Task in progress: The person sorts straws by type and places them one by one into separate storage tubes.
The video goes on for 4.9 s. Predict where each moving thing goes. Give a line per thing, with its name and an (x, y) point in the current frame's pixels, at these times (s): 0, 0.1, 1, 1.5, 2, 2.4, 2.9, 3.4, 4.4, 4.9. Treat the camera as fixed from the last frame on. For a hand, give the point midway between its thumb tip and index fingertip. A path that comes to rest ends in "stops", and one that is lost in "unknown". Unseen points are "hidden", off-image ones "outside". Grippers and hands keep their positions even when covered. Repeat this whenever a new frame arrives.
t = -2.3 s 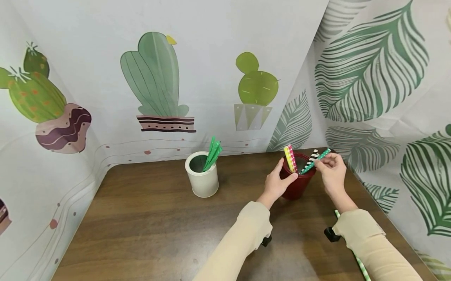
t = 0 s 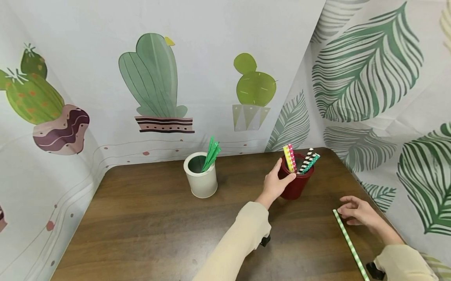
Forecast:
light green and white striped straw: (351, 245) (351, 245) (350, 245) (352, 243) (351, 242) (351, 235) (345, 212) (342, 179) (329, 153) (318, 160)
right hand: (341, 206) (341, 208) (337, 217) (337, 218) (337, 217) (342, 203) (349, 182) (360, 156) (357, 137) (337, 148)

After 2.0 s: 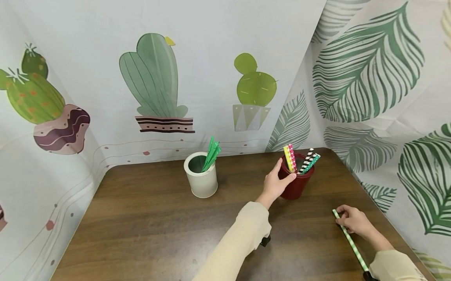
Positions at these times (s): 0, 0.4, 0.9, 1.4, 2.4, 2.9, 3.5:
light green and white striped straw: (352, 243) (351, 235) (345, 212) (342, 180) (330, 153) (319, 160) hidden
right hand: (337, 218) (343, 203) (349, 183) (360, 156) (357, 137) (338, 148) unknown

